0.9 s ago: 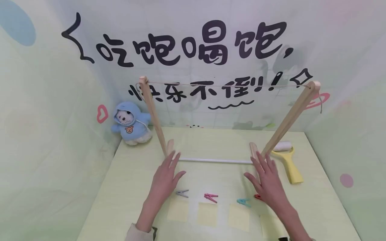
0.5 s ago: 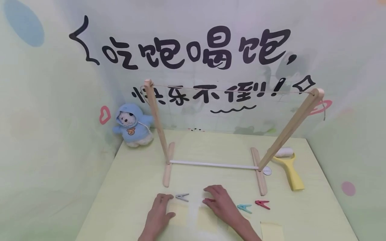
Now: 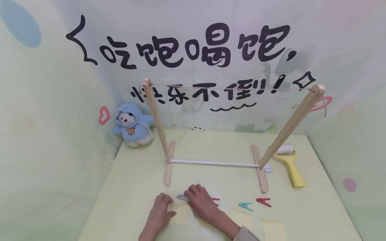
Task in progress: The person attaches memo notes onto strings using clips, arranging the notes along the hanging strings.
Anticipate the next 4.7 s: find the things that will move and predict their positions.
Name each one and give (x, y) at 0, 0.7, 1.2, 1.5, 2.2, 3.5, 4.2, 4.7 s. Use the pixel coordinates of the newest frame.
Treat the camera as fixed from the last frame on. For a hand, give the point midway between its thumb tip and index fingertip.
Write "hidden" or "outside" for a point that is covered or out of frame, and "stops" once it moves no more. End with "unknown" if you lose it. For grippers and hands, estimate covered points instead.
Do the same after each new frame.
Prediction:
gray clothespin: (182, 197) (197, 178) (201, 181) (197, 183) (204, 121) (187, 85) stops
yellow memo note: (180, 214) (182, 198) (185, 197) (184, 199) (182, 135) (182, 98) (182, 99) (182, 101)
left hand: (175, 210) (176, 196) (179, 194) (178, 194) (174, 131) (173, 93) (174, 93) (174, 96)
right hand: (186, 200) (198, 179) (200, 181) (198, 184) (206, 121) (188, 78) (187, 81) (187, 83)

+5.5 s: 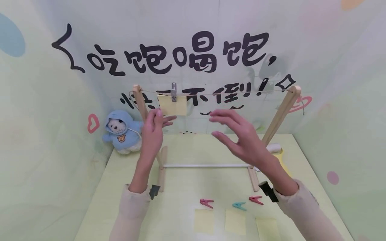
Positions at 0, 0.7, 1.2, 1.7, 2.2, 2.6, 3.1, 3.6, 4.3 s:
pink-red clothespin: (207, 203) (207, 203) (207, 202) (205, 201) (207, 200) (211, 197) (217, 189) (225, 154) (226, 105)
yellow memo note: (204, 220) (204, 220) (206, 219) (206, 218) (206, 220) (204, 209) (201, 198) (203, 156) (208, 121)
left hand: (163, 112) (199, 195) (201, 216) (201, 217) (201, 214) (199, 205) (195, 191) (194, 154) (198, 116)
right hand: (212, 127) (231, 174) (211, 200) (208, 202) (212, 202) (214, 197) (220, 188) (229, 153) (233, 98)

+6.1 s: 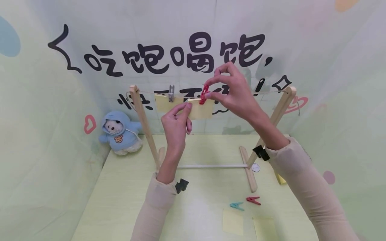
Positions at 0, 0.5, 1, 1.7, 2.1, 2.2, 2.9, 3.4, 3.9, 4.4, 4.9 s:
turquoise clothespin: (236, 206) (236, 206) (236, 206) (236, 206) (236, 206) (236, 206) (236, 206) (235, 205) (235, 205) (235, 203) (242, 180)
yellow memo note: (233, 222) (233, 222) (233, 222) (233, 222) (233, 222) (233, 222) (233, 220) (233, 219) (234, 216) (230, 210) (227, 188)
left hand: (192, 103) (191, 104) (192, 105) (206, 151) (230, 220) (230, 221) (226, 219) (226, 217) (227, 214) (223, 208) (219, 182)
right hand: (207, 91) (212, 90) (241, 96) (249, 178) (246, 207) (247, 207) (251, 203) (241, 203) (240, 201) (243, 206) (243, 184)

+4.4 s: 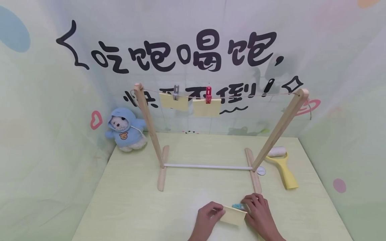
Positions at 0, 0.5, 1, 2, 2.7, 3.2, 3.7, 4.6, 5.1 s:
turquoise clothespin: (239, 207) (247, 184) (245, 172) (246, 90) (241, 95) (240, 96) stops
yellow memo note: (233, 216) (231, 192) (227, 182) (240, 111) (238, 110) (237, 111) (239, 110) (236, 103) (236, 103)
left hand: (226, 211) (223, 185) (218, 174) (230, 108) (228, 107) (228, 109) (228, 111) (252, 208) (258, 227)
right hand: (247, 209) (248, 187) (251, 171) (252, 86) (246, 93) (242, 94) (278, 98) (267, 203) (262, 208)

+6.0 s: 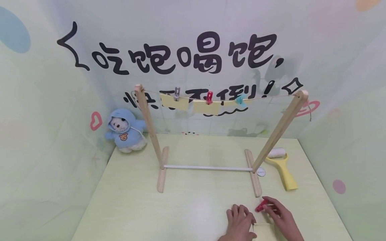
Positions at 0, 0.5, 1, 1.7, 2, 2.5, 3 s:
red clothespin: (262, 206) (265, 198) (304, 152) (287, 93) (282, 95) (282, 95) hidden
yellow memo note: (265, 232) (264, 223) (266, 157) (275, 111) (273, 109) (275, 109) hidden
left hand: (258, 231) (256, 219) (250, 154) (259, 111) stops
right hand: (265, 204) (270, 197) (303, 147) (288, 85) (284, 89) (282, 90) unknown

